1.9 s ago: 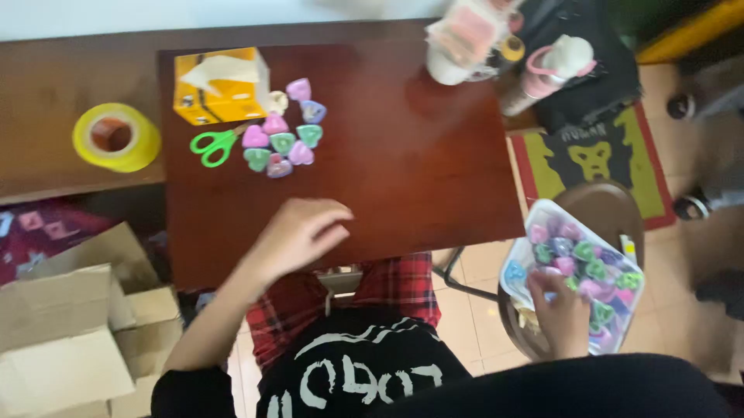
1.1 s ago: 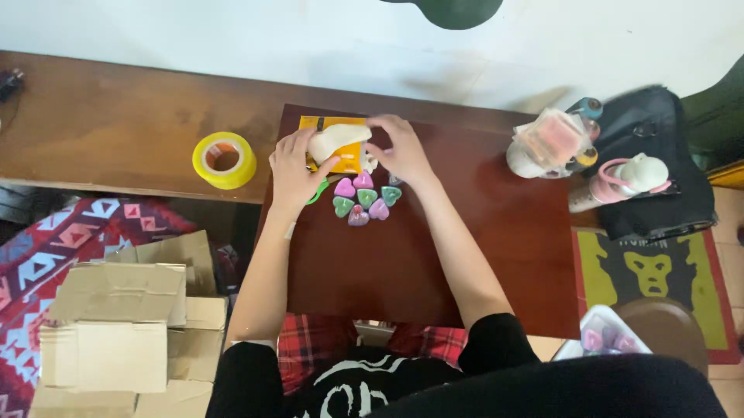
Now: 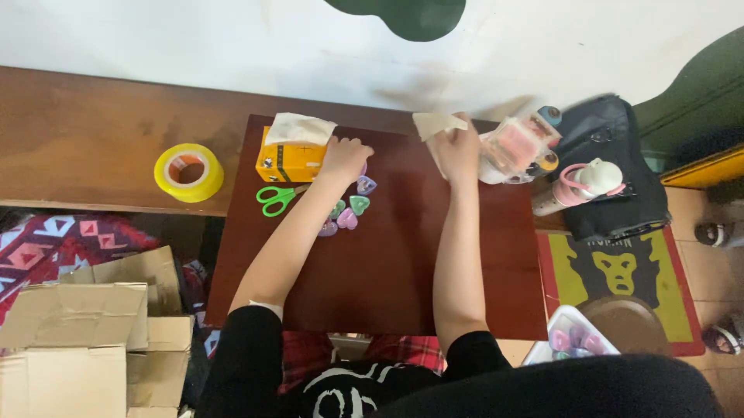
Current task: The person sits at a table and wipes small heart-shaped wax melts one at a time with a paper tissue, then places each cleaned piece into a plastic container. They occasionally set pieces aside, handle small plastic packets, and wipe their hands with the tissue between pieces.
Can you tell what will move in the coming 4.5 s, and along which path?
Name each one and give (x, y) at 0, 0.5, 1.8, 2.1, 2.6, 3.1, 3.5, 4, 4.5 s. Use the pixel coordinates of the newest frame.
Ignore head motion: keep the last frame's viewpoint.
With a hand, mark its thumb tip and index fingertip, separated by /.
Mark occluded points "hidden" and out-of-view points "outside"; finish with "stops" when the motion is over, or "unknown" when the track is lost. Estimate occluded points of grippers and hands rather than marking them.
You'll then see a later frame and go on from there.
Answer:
cream paper tissue: (437, 130) (387, 140) (392, 146) (392, 147) (419, 122) (426, 123) (425, 121) (397, 137) (389, 151)
lilac heart wax melt: hidden (377, 135) hidden (372, 121) (366, 161) (359, 168) hidden hidden hidden
blue-violet heart wax melt: (366, 185) (366, 185) (366, 185) (366, 185) (366, 185) (366, 185) (373, 165) (383, 135) (378, 139)
left hand: (361, 160)/(368, 154) (377, 143)/(371, 121) (391, 151)/(381, 115) (391, 145)/(380, 111) (370, 175)/(359, 150) (360, 177)/(353, 158) (379, 194)/(371, 181) (389, 149)/(385, 125) (384, 152)/(375, 110)
right hand: (434, 127)/(443, 121) (398, 121)/(381, 118) (392, 137)/(386, 124) (391, 140)/(389, 132) (424, 122)/(421, 112) (428, 121)/(425, 113) (429, 118)/(425, 112) (405, 122)/(394, 113) (390, 127)/(376, 112)

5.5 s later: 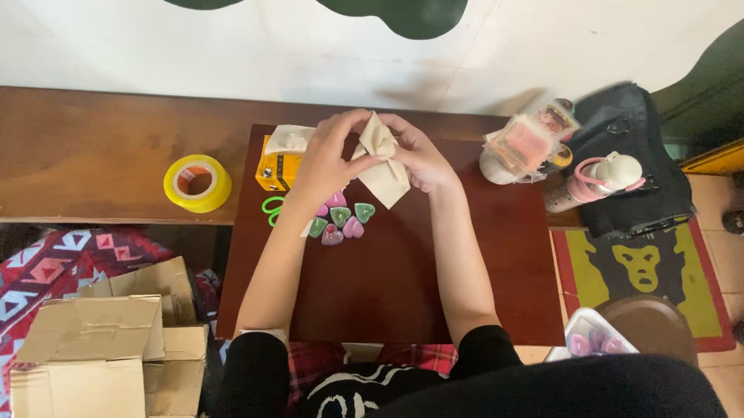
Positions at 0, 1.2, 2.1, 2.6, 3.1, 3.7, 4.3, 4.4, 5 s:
cream paper tissue: (381, 158) (445, 123) (362, 123) (373, 133) (418, 89) (406, 103) (347, 116) (350, 108) (378, 101)
green heart wax melt: (364, 211) (364, 211) (354, 138) (364, 144) (372, 175) (381, 210) stops
pink heart wax melt: (337, 200) (337, 200) (337, 200) (337, 200) (337, 200) (350, 172) (362, 148) (361, 143) (374, 141)
left hand: (382, 157)/(367, 114) (388, 192)/(366, 173) (360, 150)/(352, 125) (377, 162)/(361, 133) (386, 223)/(368, 200) (345, 205)/(341, 189) (372, 158)/(364, 130) (369, 155)/(360, 126) (381, 158)/(375, 125)
right hand: (380, 148)/(372, 122) (456, 108)/(446, 98) (371, 138)/(357, 117) (377, 136)/(366, 121) (430, 100)/(411, 99) (423, 105)/(402, 105) (376, 133)/(349, 142) (375, 128)/(348, 135) (384, 121)/(359, 116)

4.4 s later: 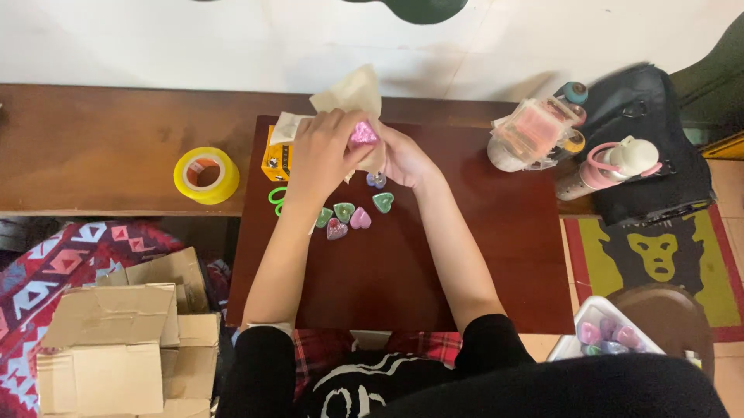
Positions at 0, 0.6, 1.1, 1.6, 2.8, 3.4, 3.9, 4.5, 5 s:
cream paper tissue: (352, 98) (380, 90) (394, 86) (365, 103) (425, 152) (431, 167) (400, 188) stops
pink heart wax melt: (363, 134) (375, 132) (385, 132) (363, 125) hidden (362, 172) stops
lilac heart wax melt: (360, 218) (360, 218) (360, 218) (360, 218) (360, 218) (365, 218) (395, 208) (383, 201) (385, 205)
left hand: (371, 146)/(362, 116) (383, 149)/(376, 115) (391, 149)/(383, 114) (371, 145)/(361, 108) (375, 183)/(352, 164) (367, 217)/(359, 194) (399, 213)/(393, 190) (384, 215)/(381, 175) (387, 220)/(394, 188)
right hand: (377, 118)/(351, 126) (386, 111)/(361, 106) (398, 108)/(364, 110) (381, 111)/(358, 117) (436, 152)/(428, 145) (434, 169)/(424, 172) (395, 196)/(380, 200) (400, 195)/(384, 185) (400, 194)/(385, 185)

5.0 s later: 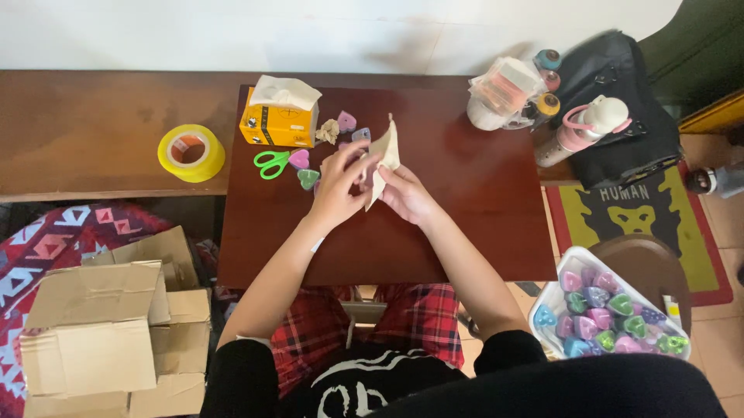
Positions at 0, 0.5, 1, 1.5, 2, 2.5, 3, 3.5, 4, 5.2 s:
cream paper tissue: (384, 160) (390, 155) (389, 160) (395, 154) (423, 134) (409, 140) (369, 158) (362, 164) (407, 135) (363, 166)
lilac heart wax melt: (370, 172) (373, 182) (367, 181) (367, 172) (366, 192) stops
green heart wax melt: (330, 179) (330, 179) (330, 179) (330, 179) (330, 179) (350, 166) (368, 182) (353, 171) (339, 160) hidden
left hand: (373, 192)/(378, 157) (377, 195)/(379, 167) (376, 188)/(374, 161) (373, 184)/(367, 162) (364, 191)/(353, 155) (351, 176)/(342, 148) (373, 189)/(360, 141) (359, 179)/(341, 143) (347, 170)/(326, 131) (367, 177)/(357, 153)
right hand: (385, 167)/(369, 160) (386, 165)/(369, 165) (382, 180)/(371, 167) (391, 167)/(386, 166) (417, 152)/(416, 137) (415, 146)/(400, 142) (373, 158)/(360, 152) (365, 168)/(355, 158) (408, 135)/(400, 134) (366, 168)/(359, 151)

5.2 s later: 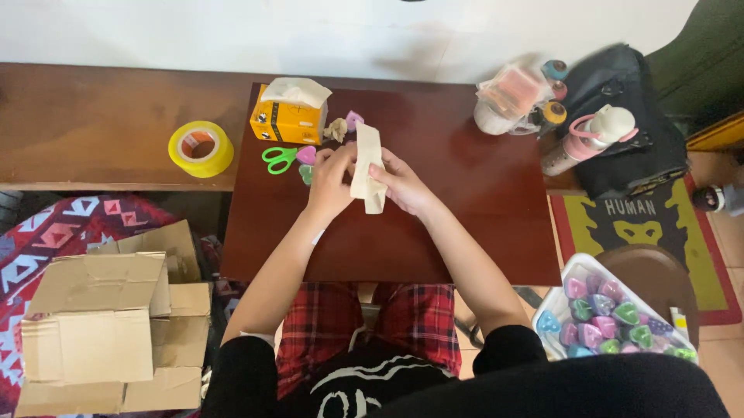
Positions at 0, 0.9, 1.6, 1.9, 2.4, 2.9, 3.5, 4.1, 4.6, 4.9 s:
cream paper tissue: (369, 166) (377, 172) (412, 134) (430, 131) (433, 138) (375, 159) (367, 183) (377, 180) (368, 180) (390, 155)
green heart wax melt: hidden (363, 168) (334, 170) (336, 178) (353, 176) stops
purple heart wax melt: hidden hidden hidden hidden (326, 189) (360, 171) (358, 170) (367, 174) (347, 169) (336, 166)
left hand: (372, 177)/(363, 153) (373, 193)/(364, 143) (352, 182)/(339, 146) (358, 195)/(348, 153) (332, 208)/(329, 186) (372, 188)/(361, 149) (369, 184)/(358, 148) (375, 189)/(360, 158) (368, 183)/(357, 161) (351, 178)/(335, 136)
right hand: (372, 167)/(365, 152) (378, 165)/(365, 155) (415, 136)/(407, 139) (436, 129)/(439, 112) (441, 135)/(445, 116) (377, 162)/(355, 165) (371, 172)/(377, 165) (377, 162)/(370, 157) (370, 176)/(366, 168) (394, 158)/(397, 155)

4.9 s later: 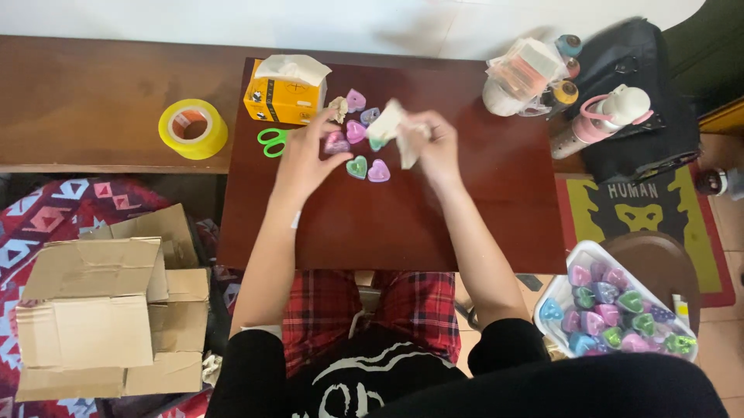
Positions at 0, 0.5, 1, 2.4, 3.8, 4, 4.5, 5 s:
cream paper tissue: (394, 130) (428, 110) (373, 143) (408, 126) (379, 161) (380, 161) (376, 169) (382, 153)
purple heart wax melt: (336, 143) (349, 161) stops
pink heart wax melt: (303, 137) (303, 137) (343, 136) (328, 143) hidden hidden (336, 151) (336, 151)
green heart wax melt: (295, 158) (295, 158) hidden hidden (365, 154) (365, 154) (358, 149) (366, 144)
left hand: (352, 156)/(334, 109) (315, 146)/(290, 119) (349, 153)/(335, 121) (335, 157)/(326, 117) (376, 171)/(366, 136) (377, 171)/(364, 136) (371, 163)/(349, 134) (371, 166)/(348, 132)
right hand: (398, 133)/(401, 129) (440, 104)/(434, 95) (395, 130)/(387, 122) (421, 114)/(427, 113) (381, 143)/(364, 142) (383, 145)/(369, 146) (376, 148)/(361, 149) (374, 156)/(368, 137)

